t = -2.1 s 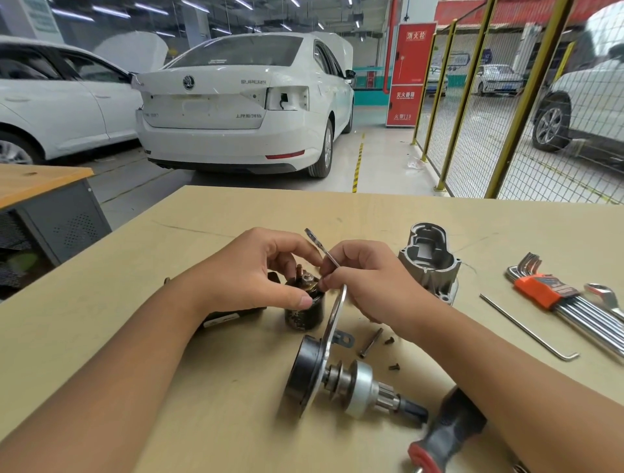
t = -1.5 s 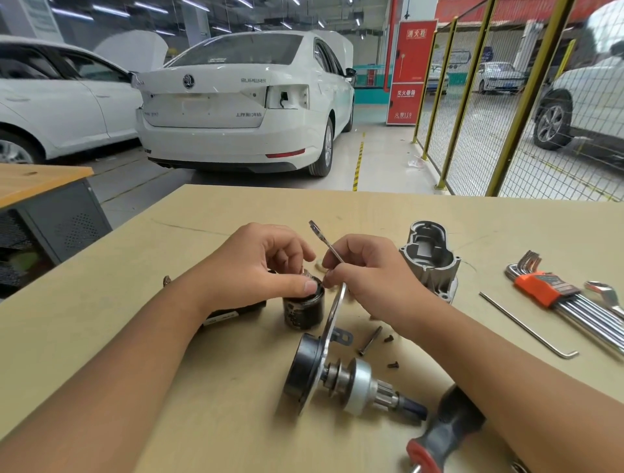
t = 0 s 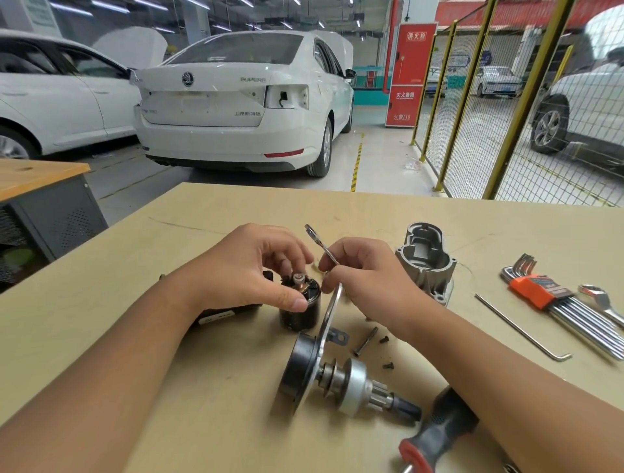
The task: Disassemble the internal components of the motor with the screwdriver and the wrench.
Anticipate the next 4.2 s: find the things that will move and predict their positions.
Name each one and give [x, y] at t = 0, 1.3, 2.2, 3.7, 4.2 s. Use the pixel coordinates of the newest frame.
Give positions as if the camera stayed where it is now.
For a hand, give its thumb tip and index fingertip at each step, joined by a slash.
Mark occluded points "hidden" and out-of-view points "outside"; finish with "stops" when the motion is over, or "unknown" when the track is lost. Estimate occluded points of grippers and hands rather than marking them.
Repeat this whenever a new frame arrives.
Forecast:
silver combination wrench: [335, 261] [335, 262] [337, 263] [347, 253] [348, 250]
left hand: [304, 308]/[302, 280] [301, 288]/[305, 282] [292, 287]/[309, 281] [299, 272]/[317, 276] [289, 287]/[287, 274]
right hand: [329, 279]/[320, 272] [329, 277]/[320, 272] [331, 275]/[322, 272] [337, 268]/[331, 263] [339, 266]/[332, 260]

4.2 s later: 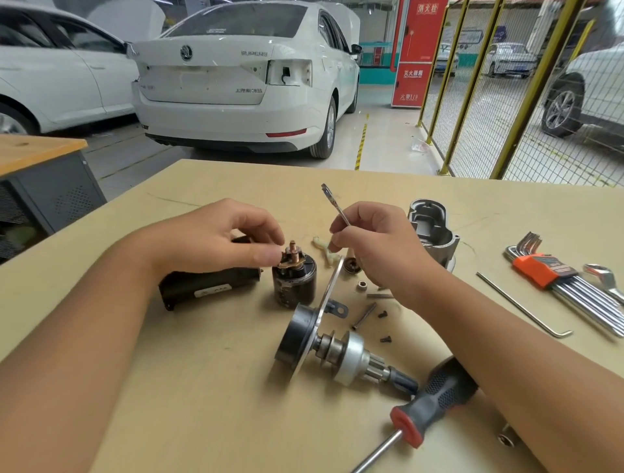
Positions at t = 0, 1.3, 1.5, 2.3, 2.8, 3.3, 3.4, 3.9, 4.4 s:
black solenoid with copper terminals: [294, 281] [292, 286] [293, 287] [295, 285] [294, 280] [294, 282] [293, 283] [288, 279] [292, 269]
silver combination wrench: [348, 224] [332, 254] [334, 254] [334, 255] [329, 256] [333, 251] [332, 252] [324, 249] [321, 251]
left hand: [286, 260]/[285, 248] [308, 269]/[316, 255] [306, 274]/[313, 258] [310, 265]/[307, 261] [308, 261]/[317, 244] [309, 261]/[310, 258] [307, 261]/[308, 258] [292, 255]/[296, 255] [278, 216]/[279, 222]
right hand: [338, 241]/[332, 235] [297, 288]/[297, 254] [296, 287]/[298, 252] [300, 289]/[300, 255] [290, 280]/[301, 252] [294, 281]/[301, 244] [293, 281]/[301, 244] [288, 277]/[296, 242] [291, 266]/[297, 237]

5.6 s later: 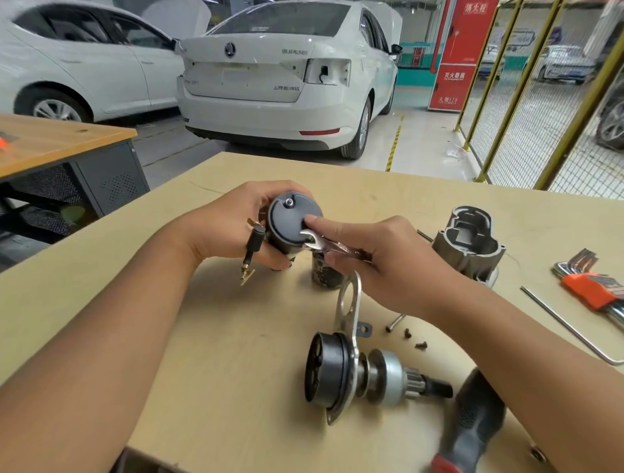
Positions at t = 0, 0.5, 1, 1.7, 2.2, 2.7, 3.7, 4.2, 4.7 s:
silver combination wrench: [353, 253] [420, 209] [512, 322] [442, 314] stops
black cylindrical motor body: [288, 228] [281, 224] [276, 225] [264, 228] [276, 223] [286, 219] [297, 218] [281, 231] [270, 243]
silver L-shaped socket wrench: [538, 454] [538, 454] [538, 454] [590, 311] [356, 145] [344, 157] [352, 164] [336, 173] [335, 175]
left hand: [282, 263]/[313, 214] [299, 253]/[303, 204] [305, 247]/[302, 200] [295, 242]/[292, 196] [304, 246]/[299, 202] [313, 248]/[307, 203] [322, 244]/[313, 200] [305, 251]/[311, 215] [304, 261]/[313, 220]
right hand: [332, 254]/[307, 215] [392, 213]/[388, 213] [491, 326]/[481, 310] [590, 315]/[579, 328] [366, 65]/[362, 140] [373, 98]/[372, 143] [394, 86]/[378, 145] [356, 93]/[365, 141] [362, 94]/[365, 143]

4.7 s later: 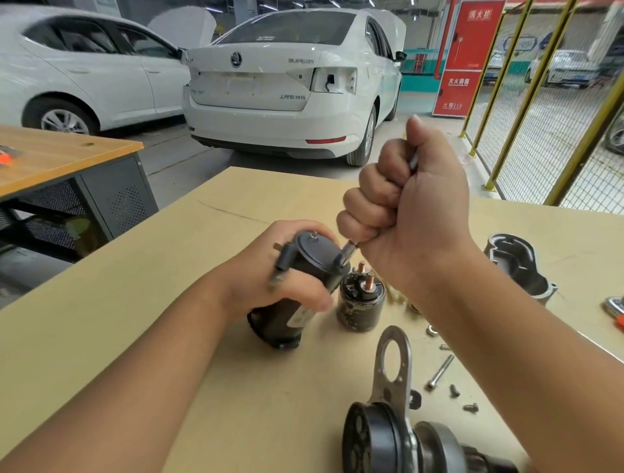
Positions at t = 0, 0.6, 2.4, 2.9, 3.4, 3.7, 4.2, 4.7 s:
black cylindrical motor body: [297, 288] [348, 261] [365, 268] [344, 285] [322, 303] [316, 286] [359, 300] [356, 312]
silver L-shaped socket wrench: [375, 215] [397, 223] [391, 221] [380, 224] [372, 222] [391, 217] [387, 281] [378, 292]
left hand: [332, 303]/[341, 256] [378, 280]/[350, 237] [388, 284]/[357, 248] [362, 304]/[362, 269] [355, 319]/[369, 275] [340, 316]/[346, 272] [365, 344]/[370, 289] [355, 339]/[342, 302]
right hand: [406, 122]/[412, 181] [400, 133]/[428, 140] [406, 114]/[431, 126] [378, 163]/[446, 157] [362, 145]/[414, 145] [383, 181]/[398, 223] [379, 279]/[406, 320] [371, 291]/[416, 327]

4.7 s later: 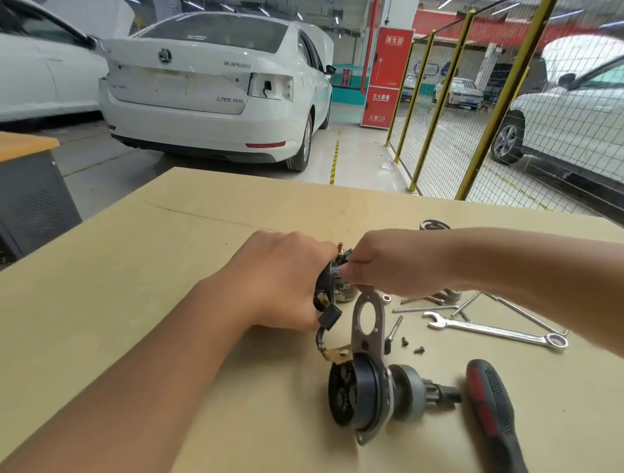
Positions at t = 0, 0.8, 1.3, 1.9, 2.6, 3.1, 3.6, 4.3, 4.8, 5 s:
black cylindrical motor body: [326, 286] [284, 289] [277, 272] [291, 271] [282, 275] [296, 272] stops
silver L-shaped socket wrench: [343, 267] [328, 256] [345, 220] [351, 237] [379, 256] [396, 255] [389, 229] [382, 245] [383, 233] [370, 245]
left hand: [326, 309]/[313, 279] [315, 319]/[309, 283] [308, 296]/[311, 237] [251, 271]/[301, 231] [296, 250]/[303, 244] [317, 229]/[324, 234] [292, 209]/[309, 217] [303, 204]/[304, 239] [294, 203]/[299, 239] [291, 203]/[320, 237]
right hand: [337, 267]/[376, 290] [331, 256]/[346, 251] [335, 222]/[366, 223] [335, 227]/[332, 234] [357, 240]/[354, 245] [379, 227]/[375, 244] [379, 228]/[375, 241] [367, 243]/[367, 249] [378, 233]/[377, 251] [366, 243]/[360, 250]

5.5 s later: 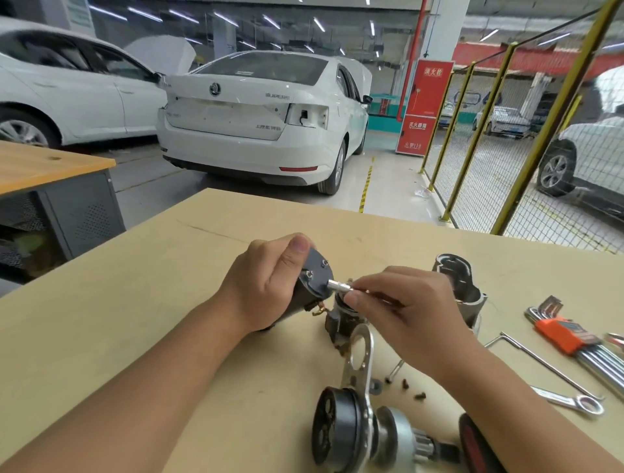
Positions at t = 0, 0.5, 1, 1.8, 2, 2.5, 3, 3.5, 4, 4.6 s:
black cylindrical motor body: [304, 286] [324, 300] [324, 307] [324, 327] [323, 335] [322, 322] [331, 310] [323, 280] [296, 276] [274, 296]
silver L-shaped socket wrench: [363, 294] [394, 299] [367, 304] [357, 348] [353, 345] [361, 322] [405, 301] [358, 256] [325, 243] [295, 234]
left hand: [303, 231]/[309, 263] [331, 253]/[320, 277] [338, 261]/[327, 289] [344, 344]/[362, 311] [334, 369]/[361, 319] [346, 349]/[359, 309] [363, 325]/[363, 297] [359, 289]/[332, 259] [334, 276]/[314, 262] [316, 264]/[318, 258]
right hand: [352, 291]/[349, 289] [373, 297]/[367, 296] [371, 307]/[377, 311] [353, 348]/[376, 358] [357, 347]/[384, 357] [360, 323]/[379, 331] [421, 225]/[415, 254] [406, 159]/[398, 184] [321, 177]/[353, 170] [295, 177]/[325, 164]

